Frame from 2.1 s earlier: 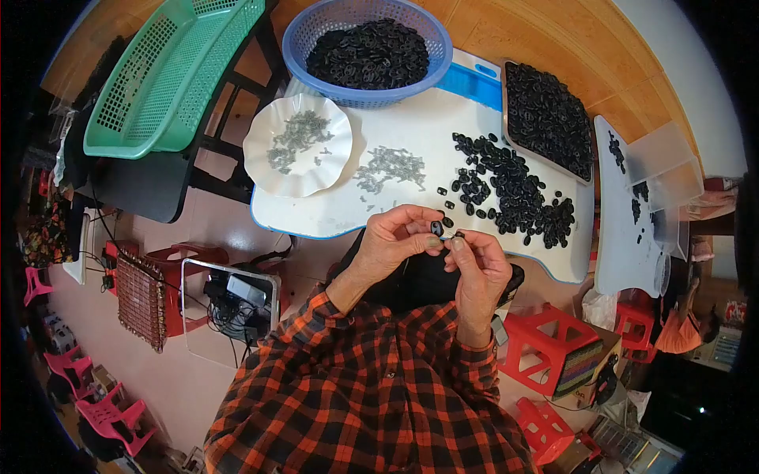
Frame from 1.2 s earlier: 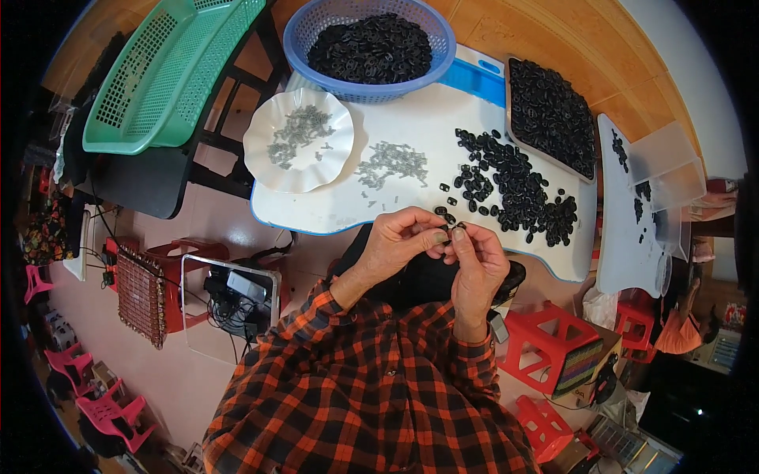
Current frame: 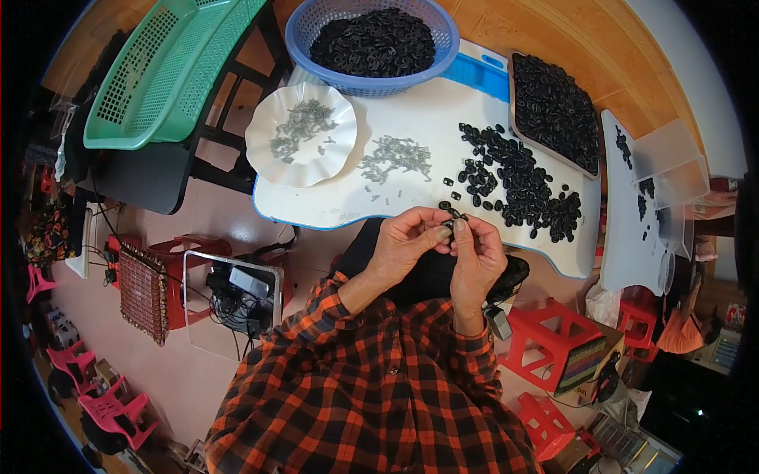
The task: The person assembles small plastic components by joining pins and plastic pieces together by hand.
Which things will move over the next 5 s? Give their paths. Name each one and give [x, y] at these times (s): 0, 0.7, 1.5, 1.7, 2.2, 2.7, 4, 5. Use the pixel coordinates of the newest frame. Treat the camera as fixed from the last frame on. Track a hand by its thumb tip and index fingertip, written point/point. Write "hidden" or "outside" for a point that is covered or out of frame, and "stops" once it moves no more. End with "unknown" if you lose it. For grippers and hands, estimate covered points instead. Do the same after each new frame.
black oval plastic shell: [447, 225] [447, 228] [442, 227] [439, 224] [435, 224] [436, 228] [437, 234] [436, 237]
small black plastic insert: [461, 218] [464, 218] [463, 220] [459, 226] [452, 230] [448, 232] hidden hidden
left hand: [442, 229]/[447, 217] [444, 239]/[451, 218] [440, 236]/[448, 215] [436, 234]/[446, 211] [434, 236]/[440, 212] [431, 236]/[441, 216] [433, 243]/[441, 225] [434, 246]/[443, 229]
right hand: [464, 223]/[464, 218] [467, 224]/[468, 219] [463, 227]/[467, 218] [463, 232]/[465, 223] [454, 237]/[456, 227] [450, 240]/[452, 230] [448, 241]/[448, 233] [450, 243]/[447, 236]

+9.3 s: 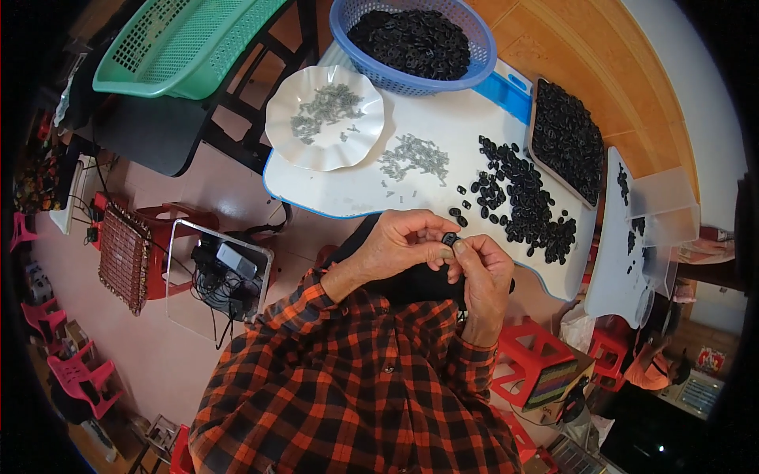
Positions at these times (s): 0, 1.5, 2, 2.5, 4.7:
black oval plastic shell: [449, 238] [443, 251] [441, 259] [440, 261] [424, 258]
left hand: [447, 253]/[457, 231] [440, 267]/[450, 246] [436, 272]/[448, 253] [437, 276]/[448, 256] [422, 271]/[433, 250]
right hand: [462, 244]/[457, 248] [457, 259]/[455, 260] [453, 263]/[452, 263] [451, 266]/[450, 266] [439, 261]/[438, 264]

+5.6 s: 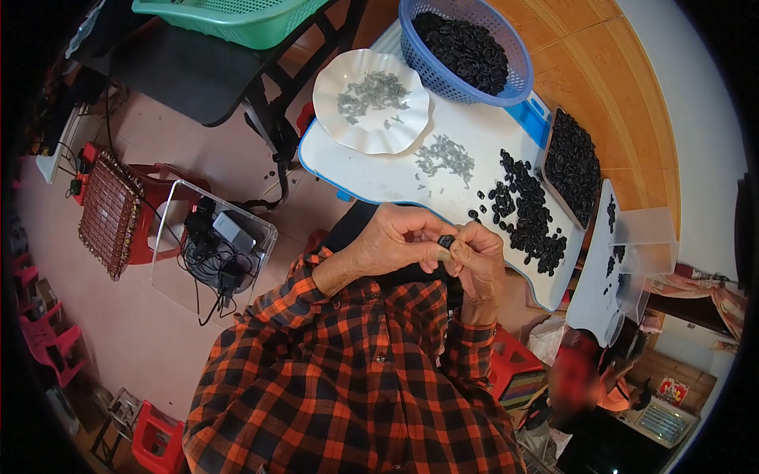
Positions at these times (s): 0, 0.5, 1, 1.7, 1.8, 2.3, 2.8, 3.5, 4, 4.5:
black oval plastic shell: [446, 241] [447, 239] [456, 246] [461, 254] [462, 255] [464, 260] [468, 254] [454, 232] [468, 118] hidden
left hand: [445, 252]/[454, 235] [447, 255]/[455, 233] [456, 259]/[464, 239] [463, 264]/[467, 251] [463, 265]/[467, 253] [463, 271]/[469, 258] [467, 265]/[476, 248] [455, 244]/[466, 229] [472, 129]/[472, 115] [461, 156]/[460, 143]
right hand: [457, 242]/[456, 247] [459, 238]/[456, 244] [467, 246]/[466, 250] [470, 255]/[470, 262] [470, 255]/[471, 262] [469, 260]/[474, 264] [481, 253]/[475, 258] [464, 236]/[459, 242] [465, 239]/[466, 240] [491, 228]/[491, 225]

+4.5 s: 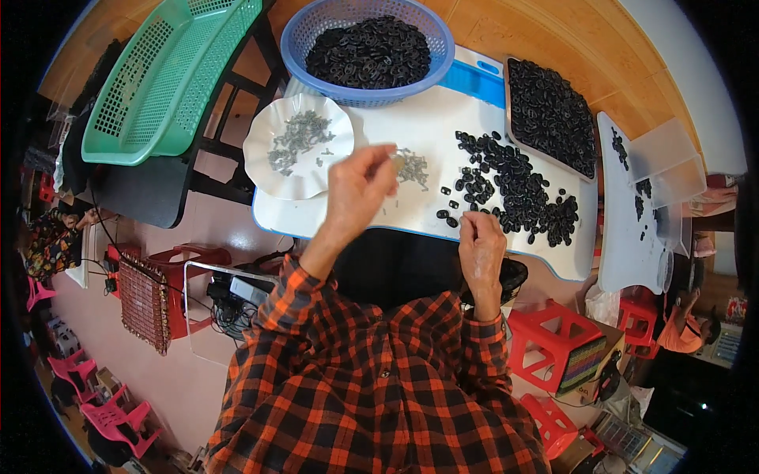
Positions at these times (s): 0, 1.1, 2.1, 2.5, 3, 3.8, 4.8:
black oval plastic shell: [442, 214] [440, 215] [424, 233] [423, 234] [420, 226] [417, 215] [417, 215]
small black plastic insert: [453, 204] [464, 214] [438, 230] [436, 229] [443, 228] [437, 230] [425, 232]
left hand: [394, 164]/[393, 150] [436, 220]/[436, 211] [424, 239]/[431, 222] [423, 241]/[429, 225] [423, 229]/[423, 217] [384, 224]/[383, 217] [418, 245]/[423, 245]
right hand: [469, 220]/[469, 217] [465, 218]/[470, 216] [442, 235]/[441, 223] [441, 234]/[439, 224] [447, 232]/[447, 221] [441, 234]/[440, 224] [430, 237]/[430, 229]

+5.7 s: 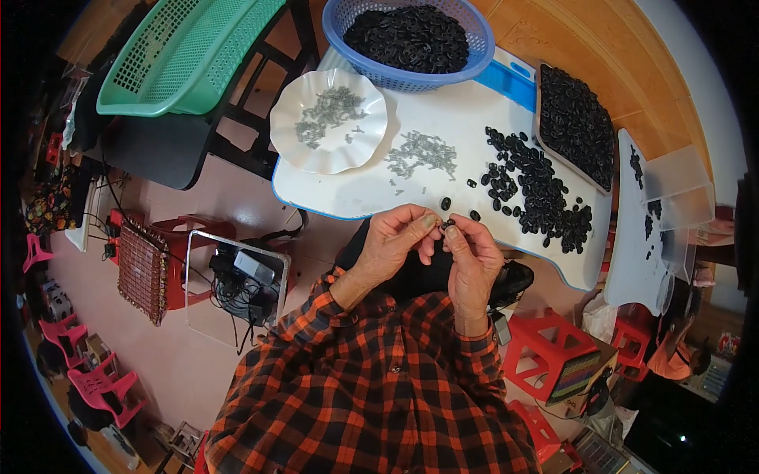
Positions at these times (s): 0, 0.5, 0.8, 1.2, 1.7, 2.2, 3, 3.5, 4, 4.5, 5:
small black plastic insert: [447, 224] [443, 224] [442, 224] [441, 224] [439, 225] [438, 226] [436, 228] [435, 227] [442, 230] [466, 225] [468, 224]
right hand: [453, 231]/[455, 217] [448, 233]/[451, 220] [448, 233]/[450, 220] [448, 232]/[448, 220] [444, 234]/[448, 225] [444, 235]/[446, 225] [443, 236]/[444, 227] [442, 236]/[443, 225] [444, 237]/[446, 229] [468, 229]/[468, 225] [469, 229]/[471, 224]

